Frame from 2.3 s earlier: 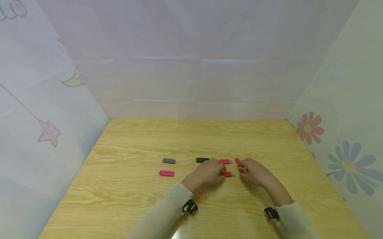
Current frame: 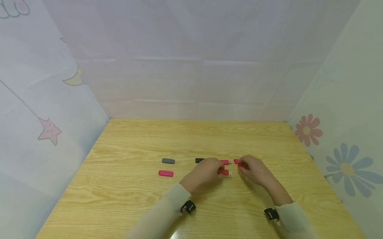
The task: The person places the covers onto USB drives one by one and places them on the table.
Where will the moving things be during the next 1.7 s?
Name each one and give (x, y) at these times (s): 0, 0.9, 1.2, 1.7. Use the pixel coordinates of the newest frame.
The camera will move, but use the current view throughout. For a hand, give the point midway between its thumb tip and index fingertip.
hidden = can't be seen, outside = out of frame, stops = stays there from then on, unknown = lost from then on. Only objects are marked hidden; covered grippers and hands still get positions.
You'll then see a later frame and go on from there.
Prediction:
red USB drive: (224, 172) (211, 168) (209, 167) (203, 167)
red USB cap: (241, 166) (232, 166) (229, 166) (224, 166)
left hand: (226, 175) (215, 171) (213, 170) (207, 169)
right hand: (243, 168) (235, 168) (231, 168) (226, 168)

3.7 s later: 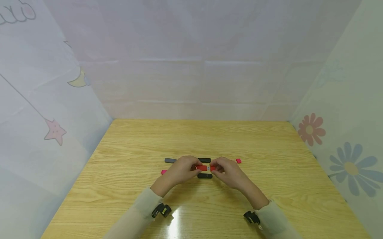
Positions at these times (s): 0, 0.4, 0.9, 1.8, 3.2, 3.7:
red USB drive: (202, 168) (203, 168) (203, 169) (204, 168) (225, 171) (231, 174)
red USB cap: (212, 168) (212, 169) (211, 169) (210, 167) (231, 170) (238, 174)
left hand: (206, 171) (206, 171) (207, 172) (208, 171) (227, 173) (232, 175)
right hand: (215, 171) (214, 171) (213, 172) (212, 170) (234, 173) (241, 176)

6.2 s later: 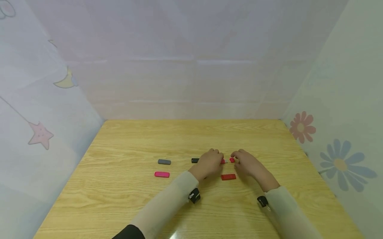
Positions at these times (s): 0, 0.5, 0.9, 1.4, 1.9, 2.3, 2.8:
pink USB drive: (223, 161) (222, 161) (222, 161) (216, 159) (208, 160) (201, 161) (195, 162)
pink USB cap: (232, 160) (232, 160) (232, 160) (228, 158) (221, 158) (215, 160) (209, 161)
left hand: (225, 164) (225, 163) (223, 163) (219, 161) (212, 161) (206, 163) (200, 165)
right hand: (237, 161) (236, 162) (236, 163) (231, 160) (224, 160) (217, 162) (212, 163)

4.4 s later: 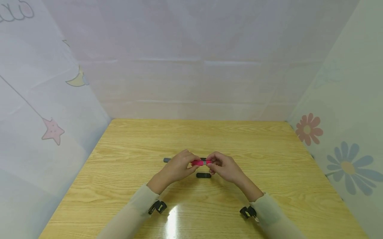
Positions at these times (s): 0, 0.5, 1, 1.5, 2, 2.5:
pink USB drive: (199, 163) (200, 163) (200, 163) (201, 163) (207, 160) (221, 156)
pink USB cap: (208, 162) (209, 163) (208, 163) (207, 162) (213, 158) (227, 156)
left hand: (203, 166) (204, 166) (206, 167) (206, 166) (212, 162) (223, 159)
right hand: (211, 165) (210, 165) (210, 165) (210, 164) (215, 161) (229, 158)

